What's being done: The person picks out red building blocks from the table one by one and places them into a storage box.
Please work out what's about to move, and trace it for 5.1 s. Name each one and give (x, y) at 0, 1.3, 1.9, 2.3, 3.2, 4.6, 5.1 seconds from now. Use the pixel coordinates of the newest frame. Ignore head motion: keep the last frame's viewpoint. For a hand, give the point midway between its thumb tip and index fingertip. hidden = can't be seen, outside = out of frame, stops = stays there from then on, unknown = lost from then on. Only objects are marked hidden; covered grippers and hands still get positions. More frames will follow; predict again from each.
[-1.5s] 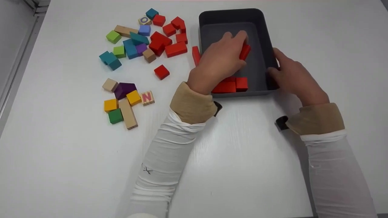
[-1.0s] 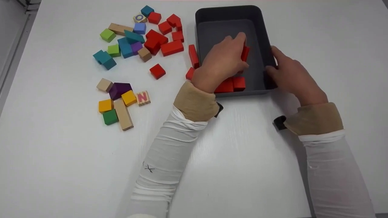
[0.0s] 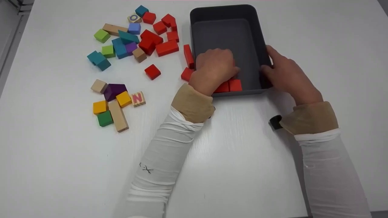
red rectangular block: (167, 48) (167, 48) (167, 48) (167, 48) (173, 47) (205, 46) (222, 69)
left hand: (234, 72) (242, 72) (230, 60) (221, 43) (177, 50) (206, 49) (220, 72)

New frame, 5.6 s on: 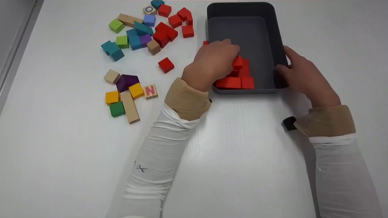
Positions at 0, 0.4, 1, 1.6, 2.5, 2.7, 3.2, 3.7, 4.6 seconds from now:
red rectangular block: (236, 62) (235, 56) (230, 54) (230, 62) (233, 65) (233, 65) (228, 65) stops
left hand: (235, 66) (234, 58) (228, 58) (229, 63) (230, 68) (231, 68) (233, 55) (224, 45) (184, 32)

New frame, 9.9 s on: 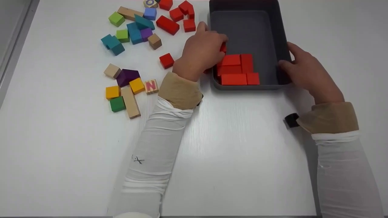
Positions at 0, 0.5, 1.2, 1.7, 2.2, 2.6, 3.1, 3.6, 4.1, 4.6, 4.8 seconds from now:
red cube: (207, 71) (207, 71) (207, 71) (207, 71) (201, 70) (206, 63) hidden hidden hidden (221, 37) (222, 36)
left hand: (227, 48) (228, 47) (213, 45) (212, 55) (211, 64) (207, 65) (208, 67) (209, 63) (212, 46) (224, 39) (227, 38)

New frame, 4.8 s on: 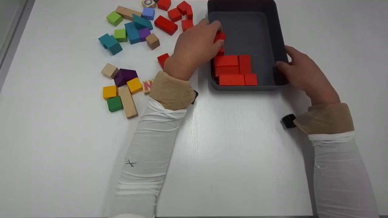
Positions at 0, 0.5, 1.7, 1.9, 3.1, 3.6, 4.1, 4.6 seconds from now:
left hand: (224, 39) (223, 46) (222, 37) (222, 40) (223, 43) (224, 43) (221, 32) (216, 32)

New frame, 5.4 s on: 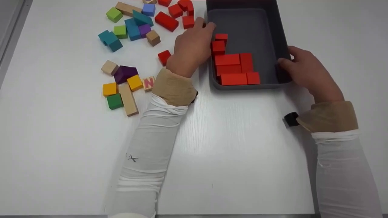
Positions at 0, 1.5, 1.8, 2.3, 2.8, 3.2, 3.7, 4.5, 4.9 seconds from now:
flat red block: hidden (207, 61) (207, 61) (208, 61) (209, 54) (210, 49) (209, 43) (223, 19) (228, 28)
left hand: (215, 38) (216, 37) (217, 44) (216, 53) (215, 54) (215, 51) (215, 47) (232, 31) (234, 37)

